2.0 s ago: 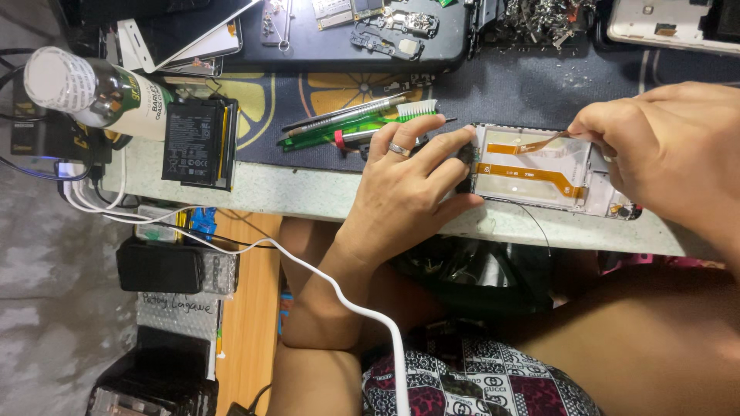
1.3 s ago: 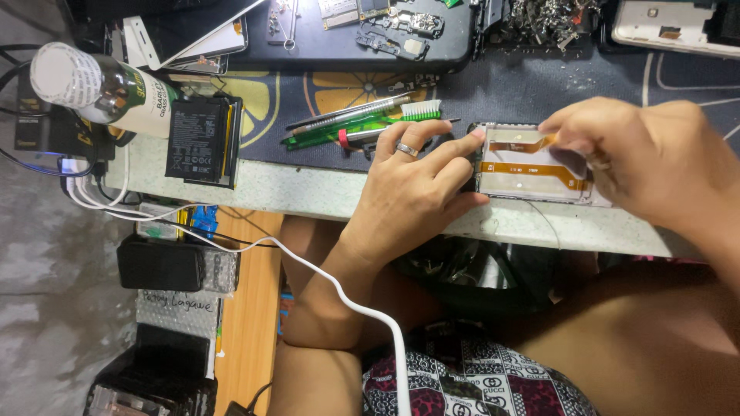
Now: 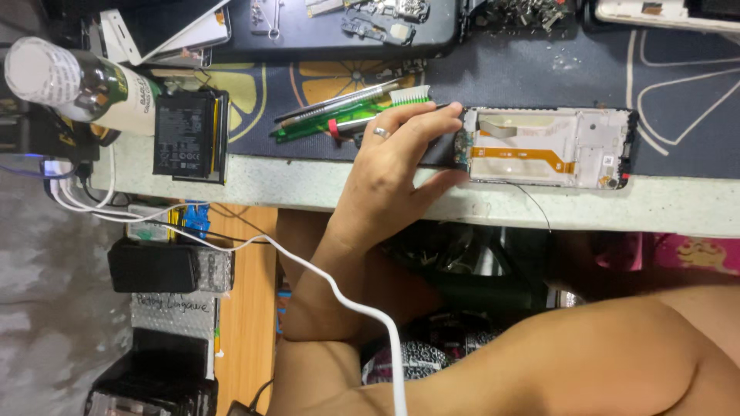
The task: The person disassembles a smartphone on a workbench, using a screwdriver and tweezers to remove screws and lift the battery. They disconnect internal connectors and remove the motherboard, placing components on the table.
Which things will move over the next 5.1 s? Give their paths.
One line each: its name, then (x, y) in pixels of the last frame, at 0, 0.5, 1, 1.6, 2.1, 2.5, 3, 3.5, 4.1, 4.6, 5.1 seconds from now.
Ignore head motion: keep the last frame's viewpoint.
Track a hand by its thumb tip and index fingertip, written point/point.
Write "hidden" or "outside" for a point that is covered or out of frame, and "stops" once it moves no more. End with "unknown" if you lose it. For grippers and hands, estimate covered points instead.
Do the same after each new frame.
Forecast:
opened smartphone frame: (547, 147) (545, 145) (529, 155) (526, 164) (526, 165) (521, 165) (525, 167) (531, 163) (530, 161) (526, 157) (522, 155)
long orange flex cable: (524, 155) (524, 155) (524, 155) (524, 155) (524, 155) (506, 143) (520, 148) (554, 127) (590, 100) (554, 132) (516, 166)
left hand: (458, 177)/(454, 123) (457, 170)/(457, 133) (443, 155)/(458, 136) (441, 153)/(459, 116) (452, 170)/(474, 140) (454, 170)/(470, 145) (456, 169)/(470, 147) (459, 169)/(471, 149) (449, 157)/(467, 147) (462, 168)/(480, 132) (449, 174)/(461, 145)
right hand: (456, 349)/(430, 328) (444, 415)/(409, 397) (523, 171)/(479, 140) (548, 211)/(535, 180) (559, 219)/(528, 199) (556, 214)/(529, 185) (562, 172)/(557, 165) (598, 128)/(593, 121) (672, 70)/(634, 91) (583, 161)/(565, 159) (601, 210)/(582, 190)

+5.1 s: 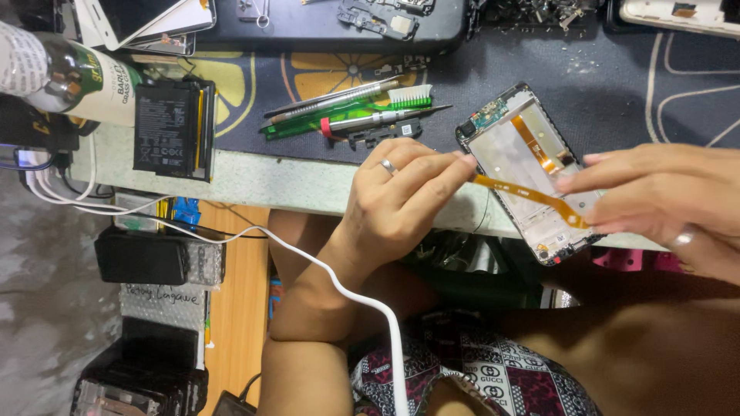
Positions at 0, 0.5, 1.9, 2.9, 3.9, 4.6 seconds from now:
opened smartphone frame: (532, 173) (532, 173) (527, 160) (565, 178) (556, 175) (556, 176)
long orange flex cable: (530, 194) (532, 245) hidden (627, 217) (610, 210) (605, 217)
left hand: (453, 187)/(468, 159) (498, 231)/(510, 237) (342, 126)/(339, 115) (287, 122)/(290, 96) (286, 124)/(282, 109) (287, 126)/(283, 108)
right hand: (613, 231)/(594, 210) (555, 265)/(553, 249) (516, 230)/(492, 202) (610, 181)/(592, 159) (595, 176)/(566, 165) (588, 179)/(550, 167)

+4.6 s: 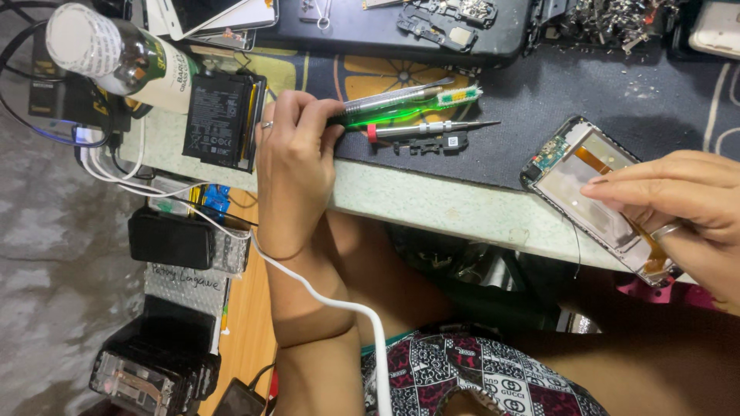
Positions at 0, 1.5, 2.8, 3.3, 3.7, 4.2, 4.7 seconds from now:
opened smartphone frame: (604, 200) (600, 204) (604, 213) (602, 213) (589, 217) stops
long orange flex cable: (651, 245) (605, 231) (597, 215) (597, 218) (590, 218) stops
metal craft knife: (379, 104) (517, 131) (485, 244) (510, 254) (518, 254) stops
left hand: (338, 127)/(338, 109) (450, 165)/(446, 147) (532, 211)/(524, 207) (546, 224)/(541, 211) (550, 217)/(539, 208) (547, 220)/(537, 208) (540, 220)/(537, 216)
right hand: (631, 206)/(594, 190) (590, 203)/(581, 174) (568, 210)/(586, 160) (570, 210)/(588, 160) (567, 212)/(584, 163) stops

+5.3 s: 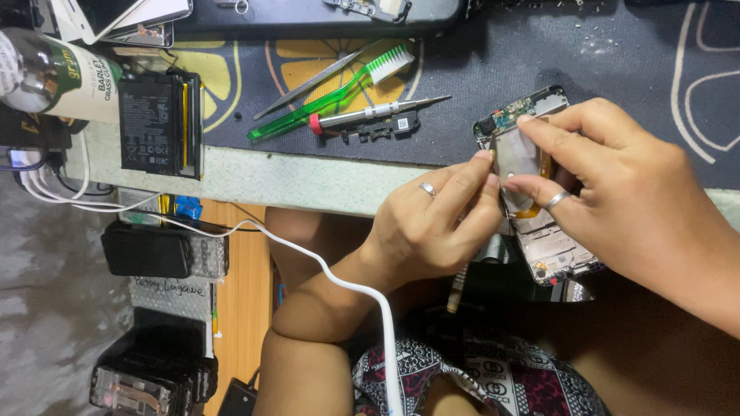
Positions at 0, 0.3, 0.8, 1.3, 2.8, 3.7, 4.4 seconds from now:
long orange flex cable: (543, 181) (543, 185) (549, 221) (530, 207) (560, 244) stops
metal craft knife: (472, 229) (466, 234) (450, 236) (454, 233) (415, 216) (418, 225) (423, 215)
left hand: (489, 189)/(487, 182) (491, 184)/(478, 181) (484, 187)/(470, 188) (480, 192)/(470, 188) (467, 176)/(445, 173) (464, 181)/(452, 174) (465, 177)/(454, 173)
right hand: (524, 183)/(528, 126) (522, 182)/(526, 127) (514, 155)/(518, 132) (502, 151)/(517, 144) (521, 204)/(523, 188) stops

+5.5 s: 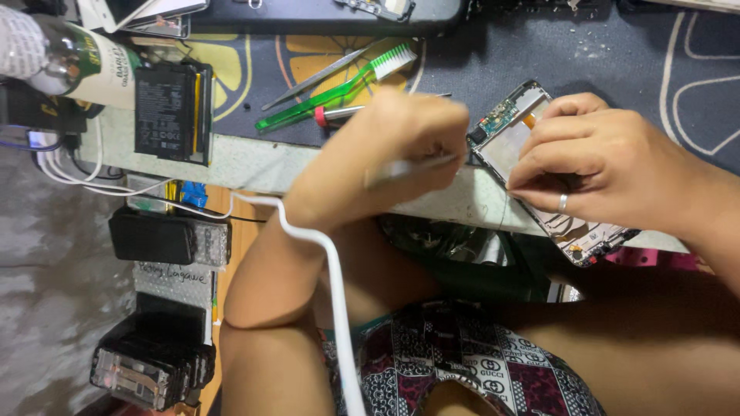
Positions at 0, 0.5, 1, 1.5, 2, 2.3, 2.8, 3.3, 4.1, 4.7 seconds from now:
opened smartphone frame: (552, 173) (541, 169) (536, 167) (538, 163) (538, 163) (540, 162) (539, 165) (547, 175) (576, 161) (573, 166)
metal craft knife: (416, 168) (421, 215) (422, 236) (441, 256) (410, 221) (434, 246) (374, 191) (397, 202) (404, 212) (399, 174)
small green circuit board: (498, 117) (498, 117) (498, 117) (498, 117) (498, 117) (498, 117) (498, 117) (498, 117) (490, 168) (484, 179)
left hand: (454, 167)/(444, 157) (447, 183)/(449, 171) (460, 201)/(454, 189) (464, 212)/(451, 211) (454, 194)/(441, 186) (455, 214)/(452, 203) (436, 181)/(427, 169) (446, 181)/(440, 166) (449, 187)/(440, 173) (448, 174)/(443, 165)
right hand: (526, 200)/(521, 185) (518, 200)/(527, 180) (543, 205)/(535, 194) (540, 204)/(535, 193) (536, 202)/(535, 193) (535, 207)/(523, 192) (548, 209)/(536, 198) (550, 133)/(541, 117) (505, 217)/(525, 152) (495, 216)/(510, 157)

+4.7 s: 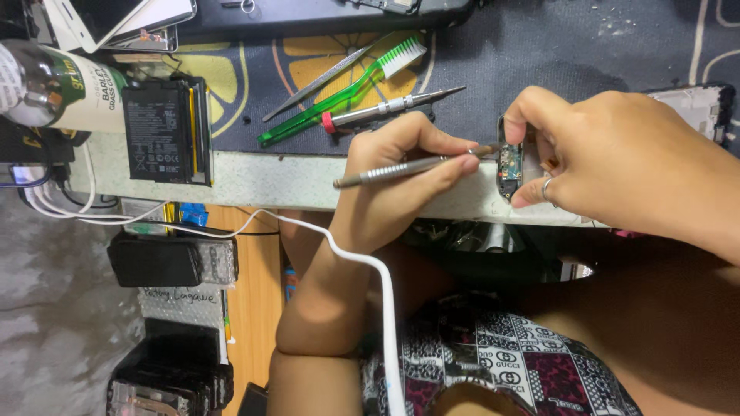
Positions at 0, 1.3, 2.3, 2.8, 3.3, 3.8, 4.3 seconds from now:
opened smartphone frame: (613, 144) (623, 119) (596, 93) stops
long orange flex cable: hidden (566, 202) (650, 129) (575, 153) (542, 129) (509, 105) (507, 82)
metal craft knife: (416, 166) (437, 215) (461, 134) (463, 120) stops
small green circuit board: (510, 164) (515, 130) (597, 9) (475, 8) (475, 53) (446, 41) (441, 31)
left hand: (470, 162)/(463, 152) (488, 175)/(493, 150) (472, 92)/(494, 51) (468, 90)/(468, 65) (510, 123)/(495, 124) (471, 95)/(461, 119) (470, 99)/(469, 104)
right hand: (516, 202)/(527, 139) (510, 168)/(534, 99) (607, 17)/outside (523, 103)/outside (472, 178)/(490, 110) (514, 145)/(555, 50) (517, 79)/(514, 46)

